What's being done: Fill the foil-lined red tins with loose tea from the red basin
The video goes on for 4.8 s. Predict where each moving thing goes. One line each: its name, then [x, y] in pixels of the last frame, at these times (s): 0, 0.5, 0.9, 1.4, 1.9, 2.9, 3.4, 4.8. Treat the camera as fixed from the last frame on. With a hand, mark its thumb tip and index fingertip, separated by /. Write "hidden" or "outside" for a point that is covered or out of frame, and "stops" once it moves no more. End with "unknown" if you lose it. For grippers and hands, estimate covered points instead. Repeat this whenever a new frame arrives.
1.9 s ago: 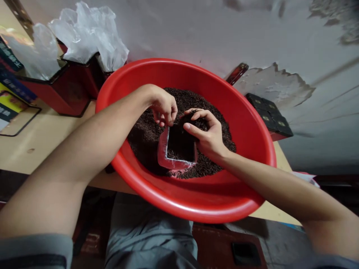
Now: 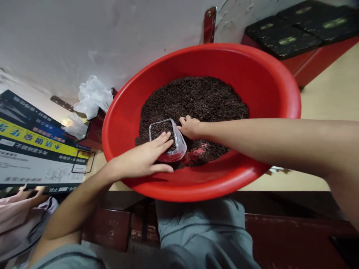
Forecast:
left hand: [172, 167]/[175, 139] [157, 156]/[161, 143] [143, 137]/[147, 136] [151, 134]/[152, 132] [154, 135]/[156, 132] [150, 140]/[153, 137] [158, 130]/[162, 125] [155, 130]/[149, 132]
right hand: [185, 134]/[178, 129] [184, 118]/[178, 118] [163, 132]/[152, 132] [161, 122]/[153, 127] [162, 123]/[154, 127] [161, 123]/[159, 122] [165, 122]/[161, 125] [183, 123]/[183, 121]

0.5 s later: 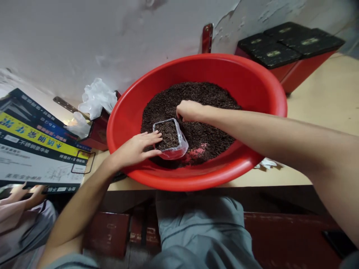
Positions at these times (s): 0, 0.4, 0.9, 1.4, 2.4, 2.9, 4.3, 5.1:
left hand: [161, 152]/[164, 141] [149, 134]/[152, 133] [155, 131]/[156, 130] [157, 133]/[159, 131] [152, 140]/[154, 137] [161, 129]/[165, 124] [157, 130]/[151, 132] [163, 126]/[164, 122]
right hand: [185, 119]/[179, 120] [166, 130]/[157, 129] [165, 121]/[157, 125] [166, 121]/[158, 125] [165, 122]/[162, 121] [168, 121]/[164, 124] [183, 124]/[183, 122] [164, 125]/[164, 123]

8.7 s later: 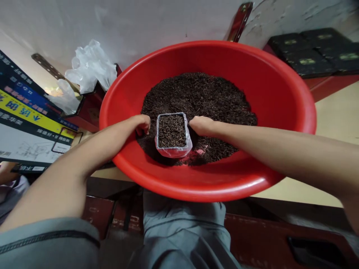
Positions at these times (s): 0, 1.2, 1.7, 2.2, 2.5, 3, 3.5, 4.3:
red square tea tin: [173, 138] [173, 138] [173, 138] [173, 138] [172, 141] [174, 146] [175, 146] [182, 146]
translucent plastic liner bag: [172, 133] [170, 132] [169, 119] [169, 119] [171, 119] [167, 128] [171, 133] [172, 137]
right hand: [197, 129]/[193, 129] [178, 102]/[177, 121] [185, 91]/[191, 69] [207, 86]/[206, 60] [184, 141]/[171, 124] [179, 149]/[163, 117] [164, 133]/[165, 132] [171, 127]/[173, 123]

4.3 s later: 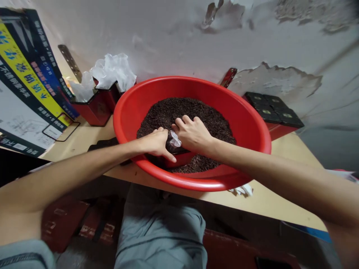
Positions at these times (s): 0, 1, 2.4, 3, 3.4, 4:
red square tea tin: [178, 152] [201, 153] [189, 153] [183, 153] [185, 150] [185, 150]
translucent plastic liner bag: [175, 140] [204, 135] [192, 141] [186, 140] [188, 140] [191, 144]
left hand: [173, 161]/[171, 137] [199, 164]/[194, 157] [180, 146]/[192, 134] [174, 155]/[175, 135] [173, 154]/[187, 137] [180, 154]/[181, 145]
right hand: [176, 131]/[176, 129] [204, 130]/[200, 131] [188, 137]/[191, 139] [176, 131]/[188, 132] [191, 135]/[192, 135] [197, 141]/[195, 146]

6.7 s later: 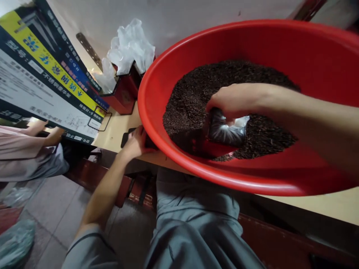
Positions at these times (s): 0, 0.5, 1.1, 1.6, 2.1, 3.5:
black tin lid with gold emblem: [132, 139] [113, 128] [232, 123] [239, 119] [230, 124] hidden
left hand: [153, 146]/[148, 132] [132, 140]/[115, 107] [207, 146]/[249, 103] [252, 129]/[242, 101] [244, 126]/[239, 101] [281, 132]/[327, 109]
right hand: [209, 118]/[214, 115] [213, 111]/[221, 107] [231, 112]/[232, 120] [235, 80]/[237, 85] unknown

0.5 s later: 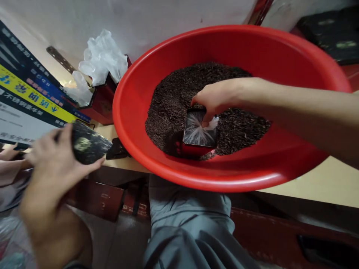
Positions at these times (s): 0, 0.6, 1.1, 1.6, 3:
black tin lid with gold emblem: [87, 144] [202, 126] [209, 121] [203, 126] hidden
left hand: [111, 154]/[87, 122] [185, 149]/[215, 105] [222, 129]/[212, 102] [216, 126]/[210, 103] [239, 132]/[270, 108]
right hand: [189, 114]/[198, 109] [204, 114]/[207, 121] [205, 84]/[208, 87] unknown

